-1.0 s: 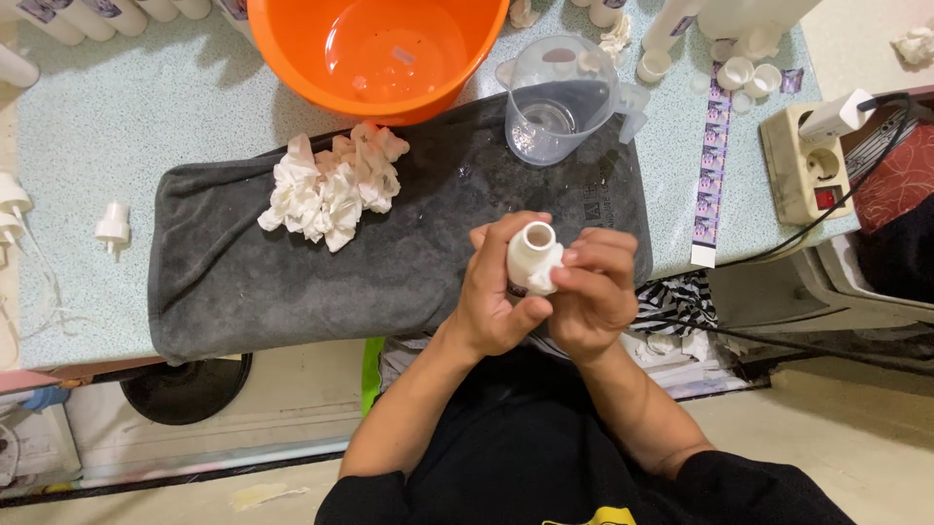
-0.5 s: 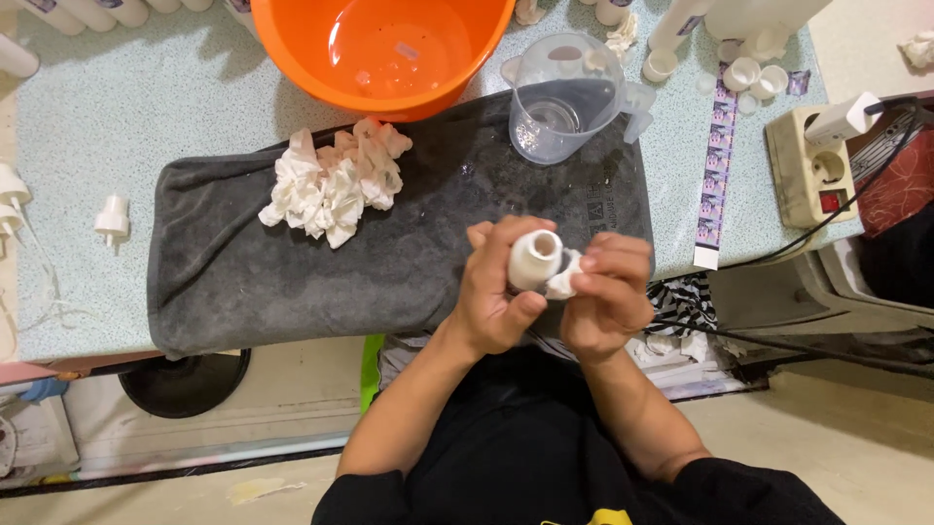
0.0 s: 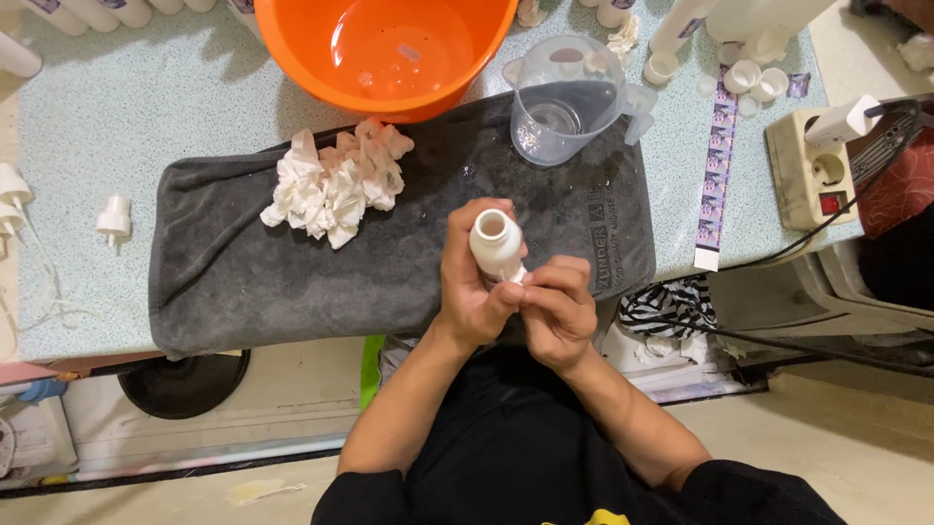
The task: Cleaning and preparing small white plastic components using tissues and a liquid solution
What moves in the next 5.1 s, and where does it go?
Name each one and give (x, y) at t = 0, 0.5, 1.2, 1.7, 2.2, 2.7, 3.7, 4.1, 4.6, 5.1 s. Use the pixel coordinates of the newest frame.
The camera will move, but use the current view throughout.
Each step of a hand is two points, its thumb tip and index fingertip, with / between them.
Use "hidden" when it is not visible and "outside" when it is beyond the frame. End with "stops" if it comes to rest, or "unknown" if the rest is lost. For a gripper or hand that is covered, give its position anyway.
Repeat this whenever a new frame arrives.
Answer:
left hand: (520, 301)/(509, 208) (520, 311)/(523, 215) (491, 303)/(522, 216) (530, 308)/(518, 207) (514, 303)/(512, 215) (525, 277)/(502, 223) (547, 337)/(565, 259) (554, 347)/(565, 271) stops
right hand: (518, 288)/(518, 291) (517, 291)/(519, 294) (510, 291)/(510, 295) (546, 283)/(556, 268) (547, 293)/(547, 283) (548, 296)/(544, 295) (549, 244)/(551, 228) (546, 232)/(546, 216) (552, 230)/(553, 218) (580, 218)/(578, 207)

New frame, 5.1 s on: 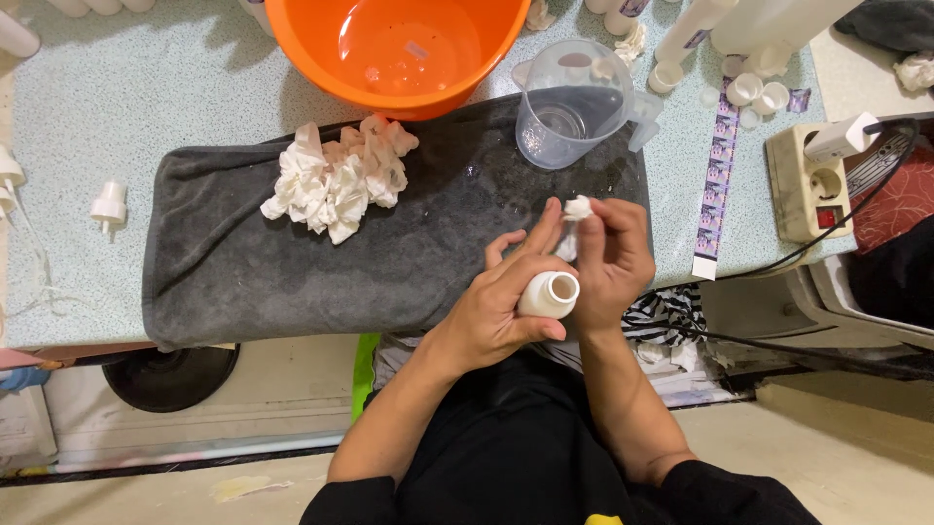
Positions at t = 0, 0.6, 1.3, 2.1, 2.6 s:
left hand: (564, 343)/(574, 274) (559, 348)/(576, 285) (545, 353)/(566, 284) (524, 301)/(523, 228) (523, 286)/(497, 243)
right hand: (586, 219)/(584, 208) (600, 212)/(597, 193) (552, 220)/(553, 198) (555, 244)/(554, 218) (554, 273)/(550, 234)

